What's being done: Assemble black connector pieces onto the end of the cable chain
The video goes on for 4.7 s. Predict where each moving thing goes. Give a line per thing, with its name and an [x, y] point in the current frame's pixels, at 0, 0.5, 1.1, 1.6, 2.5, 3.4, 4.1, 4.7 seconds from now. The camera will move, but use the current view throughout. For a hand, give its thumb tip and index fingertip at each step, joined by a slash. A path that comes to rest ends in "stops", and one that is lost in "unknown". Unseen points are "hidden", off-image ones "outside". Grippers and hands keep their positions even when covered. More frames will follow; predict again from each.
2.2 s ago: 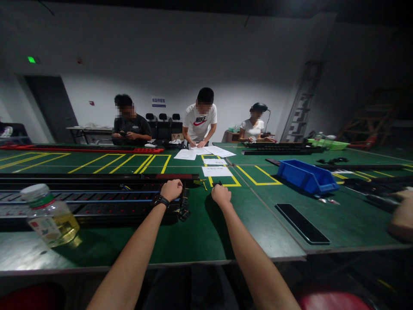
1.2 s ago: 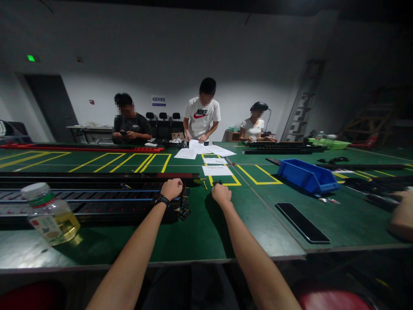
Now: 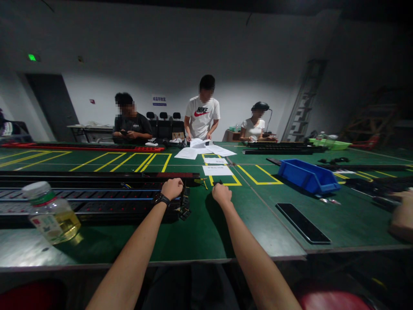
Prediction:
right hand: [215, 188]/[216, 188] [215, 187]/[216, 188] [215, 187]/[216, 188] [216, 187]/[216, 188] [213, 188]/[215, 184] [205, 185]/[205, 190] [203, 182]/[198, 187] [192, 188]/[186, 191]

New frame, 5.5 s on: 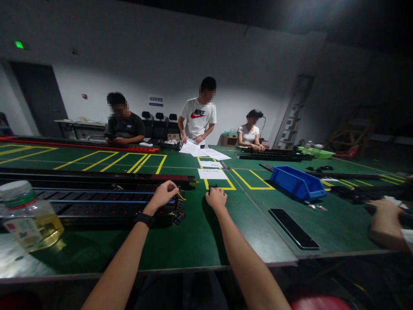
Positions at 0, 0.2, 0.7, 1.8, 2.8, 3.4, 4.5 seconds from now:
right hand: [209, 193]/[210, 192] [210, 190]/[211, 189] [180, 196]/[178, 194] [188, 193]/[187, 190] [181, 199]/[178, 192] [182, 200]/[178, 192] [177, 200]/[179, 193]

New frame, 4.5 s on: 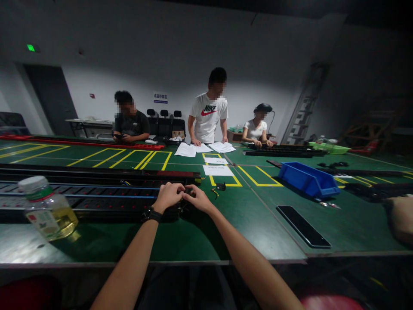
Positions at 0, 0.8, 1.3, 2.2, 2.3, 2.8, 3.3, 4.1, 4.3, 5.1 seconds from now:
black end cap with metal pin: [187, 191] [188, 191] [188, 191] [187, 191] [187, 191] [187, 191] [187, 191] [188, 190] [190, 190] [210, 189]
right hand: [183, 195]/[184, 188] [182, 195]/[185, 189] [182, 195]/[185, 189] [183, 195]/[185, 189] [182, 194]/[185, 189] [183, 194]/[185, 189] [183, 195]/[185, 189] [191, 192]/[189, 189] [195, 190]/[194, 186] [207, 190]/[214, 188]

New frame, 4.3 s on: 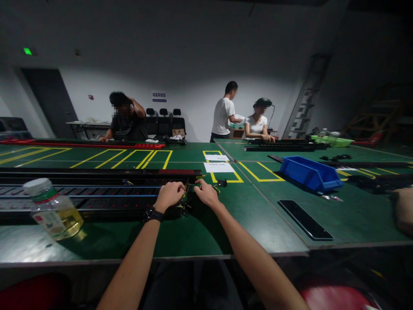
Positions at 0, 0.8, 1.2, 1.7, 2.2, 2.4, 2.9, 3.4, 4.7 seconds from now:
black end cap with metal pin: [191, 188] [212, 186] [211, 184] [209, 181] hidden hidden hidden hidden hidden
small black connector piece: [185, 208] [185, 208] [185, 208] [185, 208] [191, 198] hidden hidden hidden hidden
left hand: [181, 189]/[184, 191] [185, 185]/[187, 185] [205, 194]/[205, 196] [183, 191]/[185, 193] [186, 202]/[186, 204] [192, 208]/[188, 205] [188, 204]/[186, 203] [187, 203]/[185, 205] [199, 214]/[202, 214]
right hand: [197, 187]/[196, 184] [208, 187]/[216, 185] [209, 187]/[217, 186] [204, 182]/[206, 183] [191, 196]/[196, 200] [199, 186]/[202, 193] [205, 183]/[207, 189] [209, 183]/[211, 188] [206, 186]/[207, 190]

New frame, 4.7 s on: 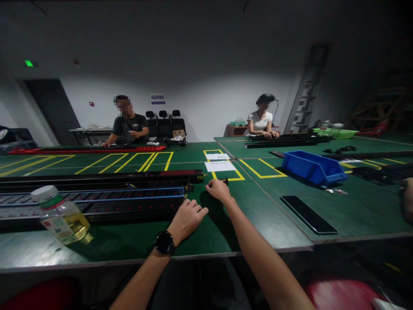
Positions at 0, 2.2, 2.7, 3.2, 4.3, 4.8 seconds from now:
right hand: [207, 186]/[208, 189] [211, 187]/[212, 189] [210, 187]/[212, 189] [202, 187]/[200, 181] [241, 202]/[239, 199] [234, 211]/[237, 203]

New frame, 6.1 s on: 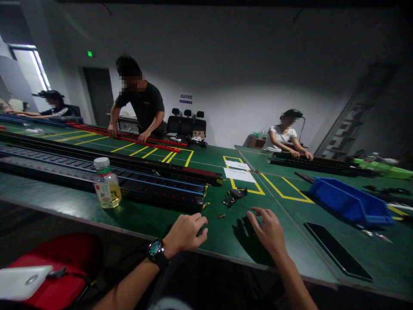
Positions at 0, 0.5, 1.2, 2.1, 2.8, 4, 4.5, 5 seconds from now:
left hand: [204, 231]/[205, 227] [203, 229]/[204, 226] [202, 228]/[204, 225] [194, 222]/[194, 229] stops
right hand: [249, 212]/[249, 209] [207, 182]/[206, 183] [202, 177]/[200, 180] [242, 214]/[243, 209] [235, 224]/[235, 229] [251, 219]/[242, 234] [247, 219]/[239, 233] [246, 219]/[238, 233]

